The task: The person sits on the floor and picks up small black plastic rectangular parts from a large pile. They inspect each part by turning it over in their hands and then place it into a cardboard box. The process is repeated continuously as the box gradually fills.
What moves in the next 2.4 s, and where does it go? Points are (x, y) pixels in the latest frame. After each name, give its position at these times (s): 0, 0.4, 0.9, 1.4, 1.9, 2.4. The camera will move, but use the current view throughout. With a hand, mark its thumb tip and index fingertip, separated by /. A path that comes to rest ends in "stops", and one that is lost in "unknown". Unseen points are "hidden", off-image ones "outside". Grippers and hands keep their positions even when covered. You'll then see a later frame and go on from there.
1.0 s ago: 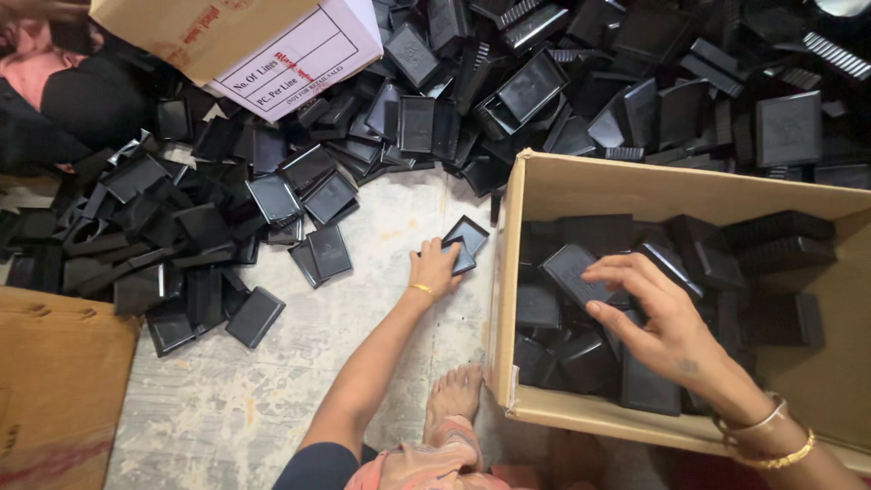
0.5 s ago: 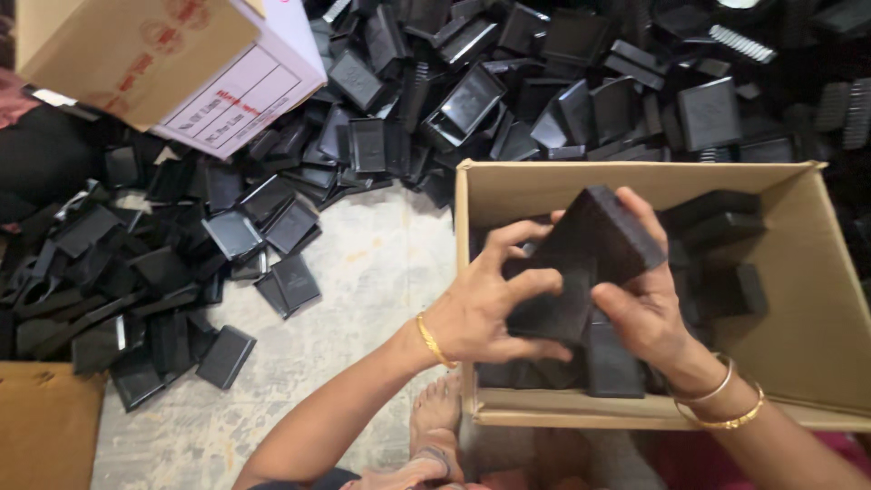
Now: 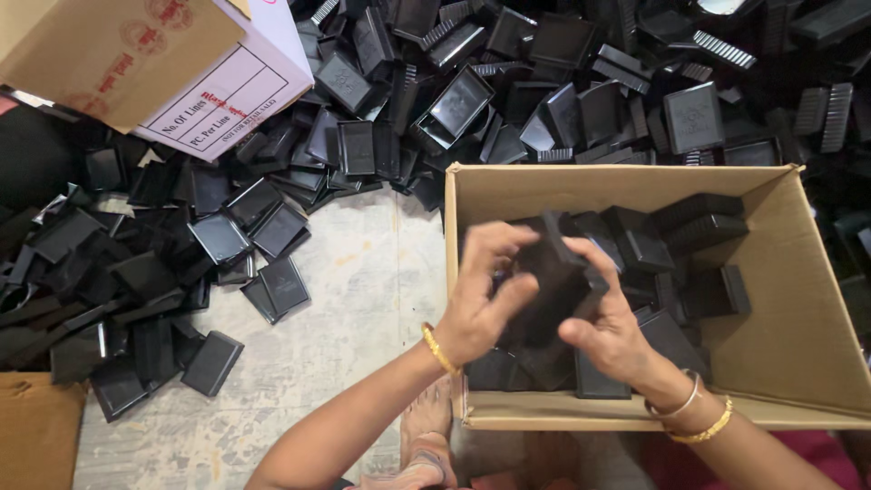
small black plastic tray: (531, 293) (532, 276) (521, 275) (514, 282) (517, 302) (527, 288)
stack of nested black plastic trays: (569, 269) (570, 265) (561, 265) (562, 280) (565, 298) (604, 262)
left hand: (539, 280)/(531, 235) (543, 318)/(534, 256) (534, 317)/(507, 253) (532, 335)/(523, 249) (537, 365)/(553, 296) (498, 311)/(506, 273)
right hand: (568, 331)/(570, 244) (567, 319)/(583, 229) (556, 327)/(582, 238) (555, 329)/(574, 243) (551, 352)/(579, 255) (648, 287)/(653, 256)

